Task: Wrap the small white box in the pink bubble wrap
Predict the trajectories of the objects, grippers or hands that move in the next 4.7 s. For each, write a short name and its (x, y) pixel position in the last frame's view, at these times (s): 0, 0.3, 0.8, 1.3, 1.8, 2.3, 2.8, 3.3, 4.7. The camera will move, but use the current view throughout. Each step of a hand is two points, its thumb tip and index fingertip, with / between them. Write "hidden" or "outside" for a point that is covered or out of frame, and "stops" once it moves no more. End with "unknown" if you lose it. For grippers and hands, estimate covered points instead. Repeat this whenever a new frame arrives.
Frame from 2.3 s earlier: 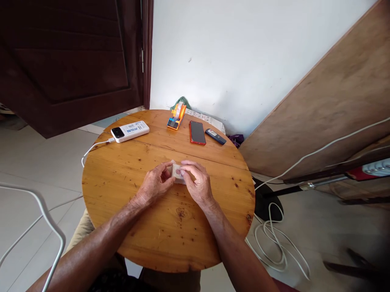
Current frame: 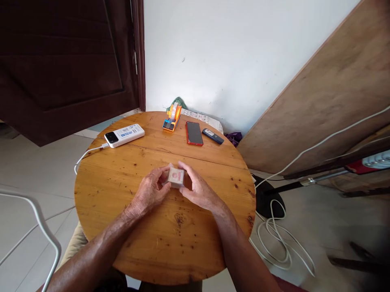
small white box with red logo: (176, 177) (175, 178) (175, 177) (175, 178) (174, 177) (173, 178) (174, 182) (174, 189) (173, 187)
left hand: (167, 183)/(171, 168) (165, 185)/(171, 170) (165, 184)/(170, 170) (167, 183)/(171, 171) (167, 184)/(171, 172) (167, 184)/(172, 172) (175, 184)/(166, 162) (181, 191)/(169, 159) (167, 174)/(162, 160)
right hand: (184, 187)/(178, 162) (182, 188)/(178, 163) (181, 177)/(177, 179) (182, 178)/(178, 177) (181, 175)/(176, 178) (178, 177)/(174, 178) (186, 168)/(180, 171) (189, 139)/(185, 144) (191, 160)/(192, 165)

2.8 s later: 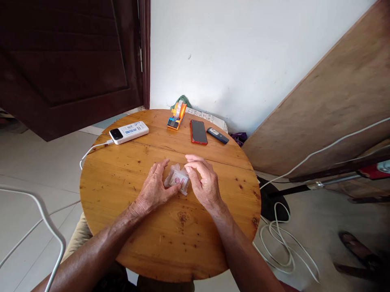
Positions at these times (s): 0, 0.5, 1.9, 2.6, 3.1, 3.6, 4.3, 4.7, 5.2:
small white box with red logo: (178, 180) (178, 188) (178, 185) (178, 185) (178, 185) (178, 185) (202, 177) (229, 185) (229, 184)
pink bubble wrap sheet: (177, 178) (181, 176) (181, 172) (177, 170) (180, 172) (176, 185) (175, 182) (176, 184) (169, 170)
left hand: (178, 183)/(169, 160) (185, 190)/(173, 157) (171, 172)/(166, 158) (154, 163)/(150, 157) (161, 165)/(157, 158) (159, 175)/(158, 185) (177, 208)/(174, 173) (181, 216)/(176, 180) (170, 198)/(169, 181)
right hand: (191, 167)/(185, 170) (194, 137)/(190, 142) (195, 159)/(196, 164) (203, 165)/(205, 171) (189, 166)/(187, 171) (187, 213)/(187, 222) (202, 183)/(202, 167) (229, 184)/(231, 169) (152, 209)/(150, 201)

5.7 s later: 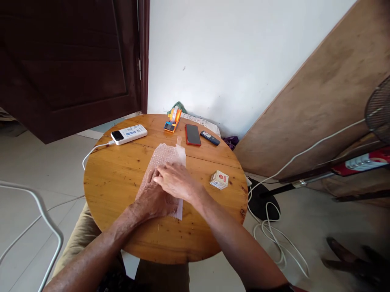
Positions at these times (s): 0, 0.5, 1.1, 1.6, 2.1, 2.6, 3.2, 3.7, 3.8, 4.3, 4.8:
small white box with red logo: (219, 180) (219, 180) (219, 180) (219, 180) (219, 180) (219, 180) (220, 179) (168, 177) (168, 173) (181, 170) (175, 174)
pink bubble wrap sheet: (165, 172) (172, 180) (173, 178) (174, 177) (172, 178) (170, 178) (169, 179) (168, 178) (168, 178) (173, 180) (172, 180)
left hand: (179, 202)/(176, 172) (177, 208)/(174, 177) (174, 194)/(171, 176) (174, 197)/(174, 177) (175, 197)/(175, 177) (190, 208)/(189, 179) (188, 209)/(187, 184) unknown
right hand: (159, 178)/(159, 179) (179, 183)/(179, 171) (179, 178)/(179, 167) (181, 171)/(183, 163) (183, 169)/(183, 162) (192, 169)/(184, 159) (218, 183)/(218, 169) (170, 181)/(168, 173) (167, 175)/(167, 169) (179, 172)/(179, 167) (177, 183)/(174, 170)

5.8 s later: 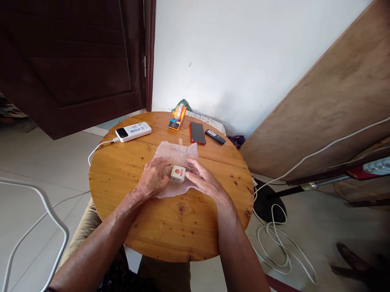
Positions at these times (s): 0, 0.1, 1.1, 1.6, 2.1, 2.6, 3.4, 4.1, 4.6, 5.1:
pink bubble wrap sheet: (175, 170) (176, 170) (177, 175) (177, 173) (178, 166) (179, 164) (179, 166) (178, 161) (177, 163) (175, 163)
left hand: (163, 176)/(172, 165) (165, 174)/(172, 164) (167, 186)/(167, 188) (167, 178)/(169, 179) (174, 185)/(174, 175) (175, 171)/(172, 171) (173, 170)/(172, 172) (173, 170)/(175, 168) (155, 167)/(160, 161) (152, 172)/(150, 172)
right hand: (186, 172)/(184, 162) (189, 171)/(185, 167) (190, 204)/(189, 190) (186, 204)/(184, 209) (193, 178)/(191, 185) (192, 169)/(189, 173) (188, 171)/(188, 175) (177, 176)/(176, 178) (172, 181)/(170, 174) (172, 178)/(170, 175)

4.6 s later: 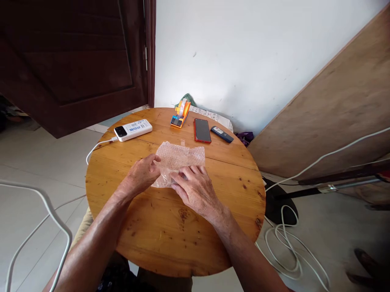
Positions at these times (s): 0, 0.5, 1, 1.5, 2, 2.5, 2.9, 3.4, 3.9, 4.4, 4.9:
pink bubble wrap sheet: (179, 165) (176, 165) (183, 164) (187, 162) (186, 164) (187, 168) (187, 169) (188, 169) (184, 167) (180, 165) (180, 165)
left hand: (155, 169)/(160, 162) (152, 174)/(149, 174) (165, 173)/(163, 175) (171, 186)/(177, 186) (175, 180)/(181, 178) (177, 181)/(182, 179) (178, 181)/(183, 178) (181, 183)/(183, 179) (180, 183)/(183, 180) (178, 185)/(182, 169) (175, 180)/(180, 176)
right hand: (173, 184)/(170, 177) (173, 182)/(171, 178) (172, 183)/(172, 179) (188, 185)/(177, 171) (194, 178)/(185, 172) (202, 181)/(206, 175) (199, 176)/(204, 180) (195, 179)/(200, 184) (187, 174)/(192, 163) (185, 175)/(185, 158) (188, 179)/(184, 157)

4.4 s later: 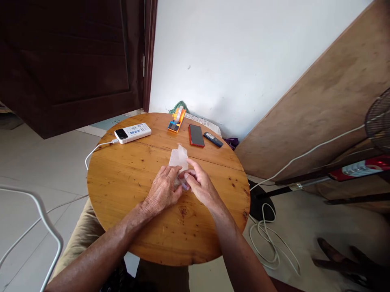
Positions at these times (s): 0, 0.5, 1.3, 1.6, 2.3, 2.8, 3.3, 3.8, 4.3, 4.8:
pink bubble wrap sheet: (180, 166) (180, 166) (180, 168) (180, 167) (182, 167) (180, 184) (182, 183) (178, 180) stops
left hand: (178, 184)/(182, 170) (175, 180)/(180, 176) (176, 181)/(181, 176) (175, 181)/(181, 177) (175, 181)/(179, 175) (175, 183)/(179, 174) (176, 183)/(180, 175) (176, 176)/(174, 178) (177, 180)/(173, 159) (176, 176)/(173, 159)
right hand: (185, 175)/(184, 159) (188, 178)/(183, 159) (191, 175)/(188, 160) (189, 160)/(190, 157) (185, 159)/(186, 160) (185, 193)/(178, 189) (189, 186)/(181, 182) (178, 187)/(179, 167) (181, 175)/(177, 173) (183, 171)/(178, 173)

